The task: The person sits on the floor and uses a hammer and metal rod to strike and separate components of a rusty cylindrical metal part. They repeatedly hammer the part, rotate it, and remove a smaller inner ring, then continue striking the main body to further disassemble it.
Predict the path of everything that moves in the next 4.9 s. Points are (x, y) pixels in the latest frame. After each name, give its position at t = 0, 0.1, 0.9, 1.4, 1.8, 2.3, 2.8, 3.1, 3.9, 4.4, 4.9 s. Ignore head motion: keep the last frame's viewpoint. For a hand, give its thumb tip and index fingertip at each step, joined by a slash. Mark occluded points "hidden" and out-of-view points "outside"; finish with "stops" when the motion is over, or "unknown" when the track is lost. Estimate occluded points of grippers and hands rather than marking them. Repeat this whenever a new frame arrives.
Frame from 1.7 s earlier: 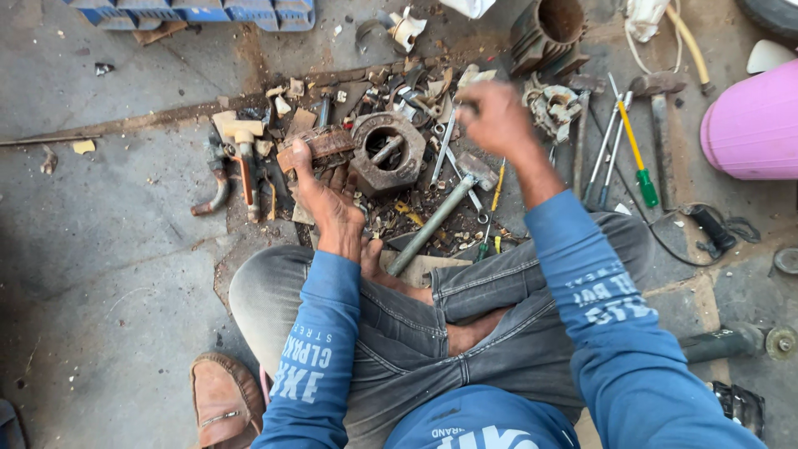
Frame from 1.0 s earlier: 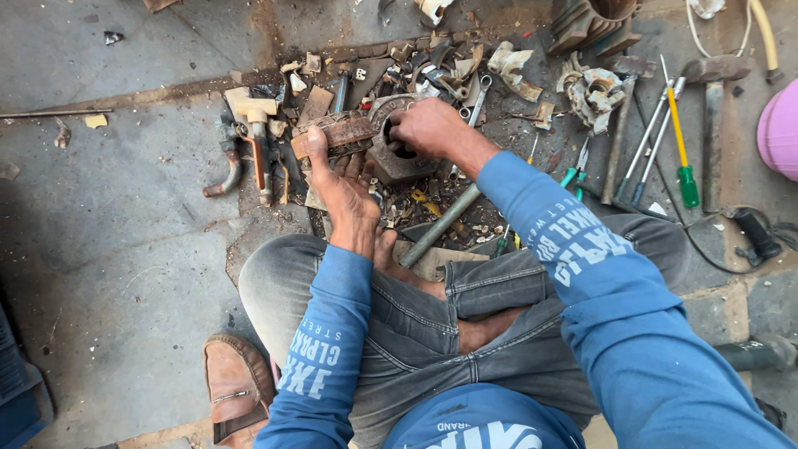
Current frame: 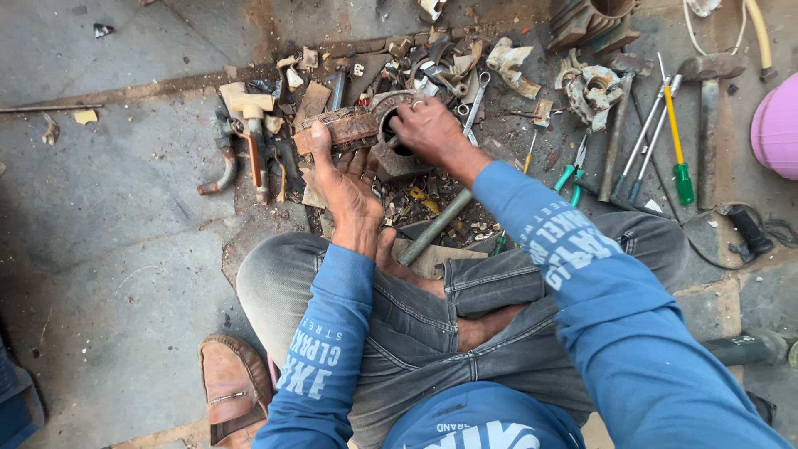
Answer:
rusty metal stator ring: (337, 130) (336, 130) (335, 129) (337, 129) (337, 128) (340, 129) (387, 147) (375, 140) (415, 140) (421, 139) (421, 137)
left hand: (315, 138)/(331, 132) (315, 138)/(329, 131) (313, 139)/(330, 133) (315, 137)/(335, 130) (315, 137)/(335, 132) (323, 133)/(332, 133) (324, 150)/(399, 111) (325, 147)/(358, 115) (449, 163)/(384, 118) (447, 169)/(398, 111) (446, 169)/(398, 109)
right hand: (406, 127)/(403, 120) (404, 130)/(403, 125) (412, 121)/(417, 119) (426, 126)/(413, 113) (425, 135)/(409, 121) (444, 117)/(426, 104) (489, 233)/(478, 212) (493, 233)/(489, 213) (498, 237)/(496, 217) (491, 237)/(487, 219) (490, 231)/(485, 212)

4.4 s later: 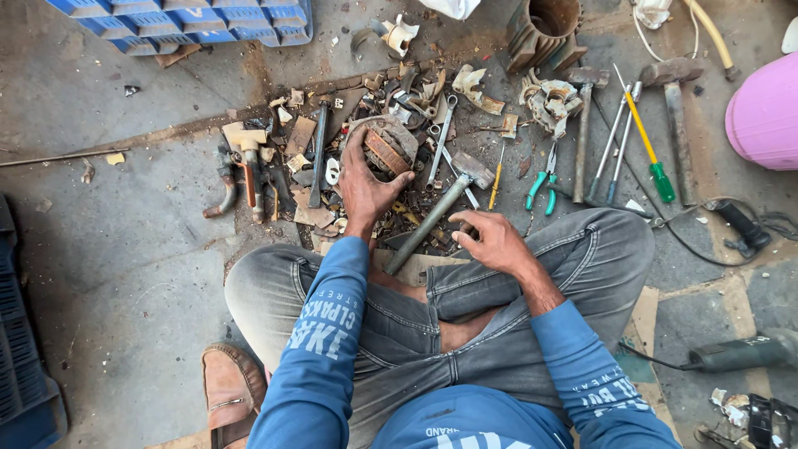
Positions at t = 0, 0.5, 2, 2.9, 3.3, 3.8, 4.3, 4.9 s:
rusty metal stator ring: (385, 152) (385, 150) (435, 179) (413, 178) (410, 180) (403, 174) (397, 173) (384, 170)
left hand: (412, 178)/(361, 129) (411, 177)/(362, 127) (447, 209)/(414, 135) (436, 224)/(371, 138) (435, 223)/(366, 142) (432, 215)/(360, 135) (426, 217)/(362, 127) (412, 216)/(353, 130)
right hand: (456, 236)/(452, 220) (457, 231)/(453, 215) (485, 206)/(474, 165) (486, 181)/(446, 193) (480, 174)/(441, 183) (471, 163)/(432, 173) (463, 162)/(427, 175) (450, 170)/(412, 169)

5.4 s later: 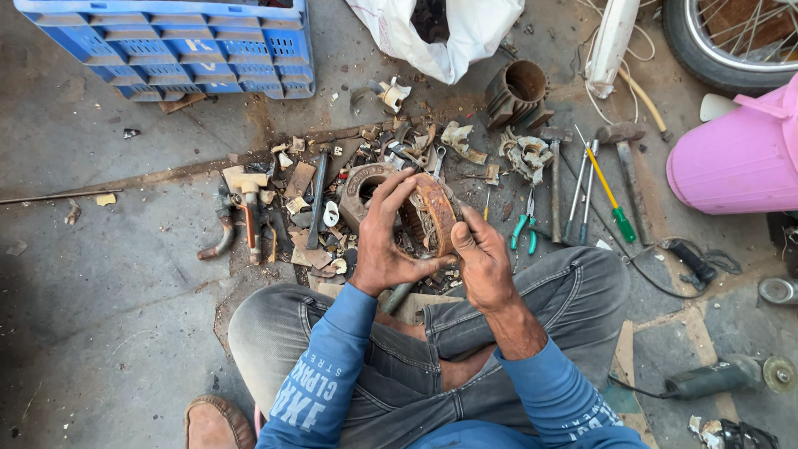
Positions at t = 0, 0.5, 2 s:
right hand: (461, 224)/(441, 204) (460, 216)/(439, 201) (428, 241)/(426, 227)

